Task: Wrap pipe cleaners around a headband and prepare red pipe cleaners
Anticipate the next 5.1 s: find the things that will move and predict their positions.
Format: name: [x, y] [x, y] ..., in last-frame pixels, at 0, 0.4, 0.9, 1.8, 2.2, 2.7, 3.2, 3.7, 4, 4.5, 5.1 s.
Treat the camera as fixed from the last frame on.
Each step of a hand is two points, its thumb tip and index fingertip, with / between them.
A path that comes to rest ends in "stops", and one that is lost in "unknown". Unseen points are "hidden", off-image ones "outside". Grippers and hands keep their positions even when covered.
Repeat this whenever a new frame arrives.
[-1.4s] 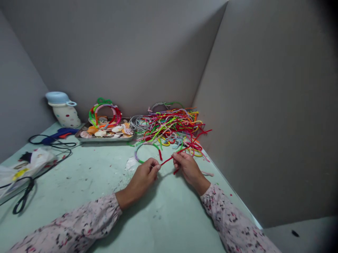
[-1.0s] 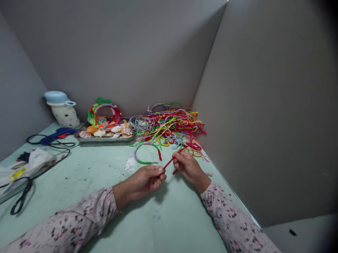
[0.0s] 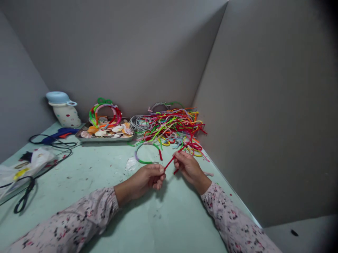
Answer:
long red pipe cleaner: [175, 156] [174, 155] [174, 157] [167, 167] [167, 166] [168, 167] [166, 166] [164, 165] [164, 167] stops
right hand: [175, 153]/[175, 157] [169, 159]/[167, 161] [176, 152]/[175, 154] [171, 158]/[171, 160] [170, 157]/[171, 161] [176, 152]/[176, 154] [172, 155]/[172, 158] [169, 157]/[168, 162] [166, 161]/[167, 165] [169, 159]/[170, 162] [172, 158]/[172, 161]

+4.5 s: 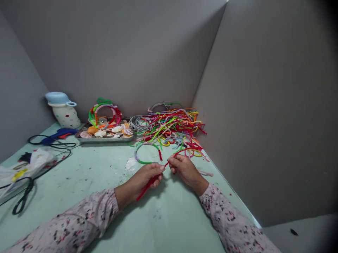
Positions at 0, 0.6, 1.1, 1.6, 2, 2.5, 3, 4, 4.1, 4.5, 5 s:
long red pipe cleaner: [165, 167] [165, 168] [162, 167] [158, 176] [155, 180] [148, 186] [145, 189] [144, 198] [144, 198] [140, 195] [137, 196]
right hand: [169, 159]/[169, 162] [172, 158]/[171, 161] [167, 164]/[165, 163] [171, 157]/[169, 159] [175, 154]/[170, 158] [172, 156]/[169, 156] [175, 153]/[172, 155] [174, 154]/[173, 156] [174, 154]/[173, 156] [175, 154]/[174, 156] [177, 154]/[175, 156]

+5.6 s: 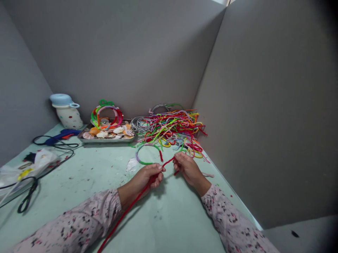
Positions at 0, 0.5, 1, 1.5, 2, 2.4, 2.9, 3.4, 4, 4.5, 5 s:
long red pipe cleaner: [138, 197] [138, 197] [138, 198] [138, 199] [140, 202] [140, 204] [139, 203] [139, 203] [137, 200] stops
left hand: [163, 167]/[165, 171] [164, 169]/[166, 174] [165, 169]/[166, 174] [163, 168]/[165, 172] [166, 172]/[164, 177] [168, 175]/[165, 178] [167, 174]/[165, 178] [168, 175]/[166, 178] [165, 169]/[165, 175] stops
right hand: [176, 154]/[175, 159] [176, 154]/[175, 159] [178, 153]/[177, 156] [180, 150]/[179, 162] [178, 152]/[180, 164] [175, 153]/[178, 164] [174, 155]/[177, 165] [174, 155]/[176, 165] [175, 155]/[178, 164] [175, 155]/[176, 162] [177, 153]/[177, 160]

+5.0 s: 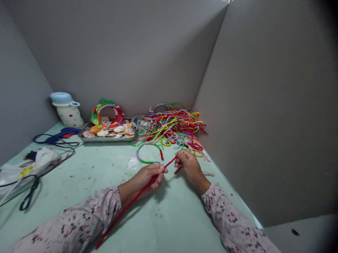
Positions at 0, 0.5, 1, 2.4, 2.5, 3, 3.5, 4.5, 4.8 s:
long red pipe cleaner: [136, 197] [137, 197] [138, 196] [141, 202] [140, 203] [141, 206] [142, 205] [142, 203] [141, 201]
right hand: [177, 152]/[177, 159] [178, 152]/[174, 158] [177, 152]/[173, 156] [174, 152]/[173, 161] [173, 153]/[173, 162] [172, 156]/[173, 161] [173, 156]/[173, 160] [176, 156]/[176, 156] [177, 154]/[176, 156]

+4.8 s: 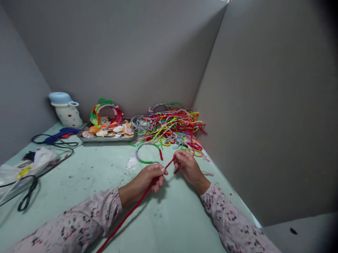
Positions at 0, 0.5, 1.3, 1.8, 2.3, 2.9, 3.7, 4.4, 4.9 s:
long red pipe cleaner: [140, 201] [139, 200] [148, 191] [149, 190] [155, 183] [159, 178] [163, 172] [169, 163] [172, 159]
right hand: [176, 155]/[175, 156] [176, 154]/[176, 156] [171, 157]/[170, 161] [168, 161]/[169, 165] [172, 156]/[173, 161] [177, 152]/[177, 157] [168, 163]/[169, 167] [176, 154]/[177, 158] [180, 151]/[180, 155]

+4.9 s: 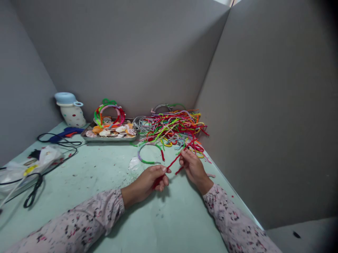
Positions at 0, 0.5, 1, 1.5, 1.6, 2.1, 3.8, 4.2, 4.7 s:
long red pipe cleaner: [175, 160] [176, 160] [166, 167] [157, 168] [157, 168] [157, 164] [156, 167] [157, 167] [166, 160]
scissors with red and yellow handles: [196, 149] [196, 149] [196, 149] [196, 145] [196, 144] [196, 142] [199, 139] [198, 146] [195, 146]
left hand: [168, 169]/[170, 173] [169, 169]/[171, 175] [169, 171]/[170, 171] [163, 163]/[163, 164] [162, 163]/[163, 162] [158, 161]/[162, 161] [159, 164]/[160, 163] [160, 163]/[161, 163] [170, 157]/[170, 156]
right hand: [182, 151]/[183, 155] [185, 150]/[184, 154] [171, 159]/[171, 164] [189, 145]/[186, 145] [190, 145]/[187, 145] [193, 149]/[194, 148] [198, 136]/[198, 136] [197, 144]/[197, 144] [193, 148]/[191, 141]

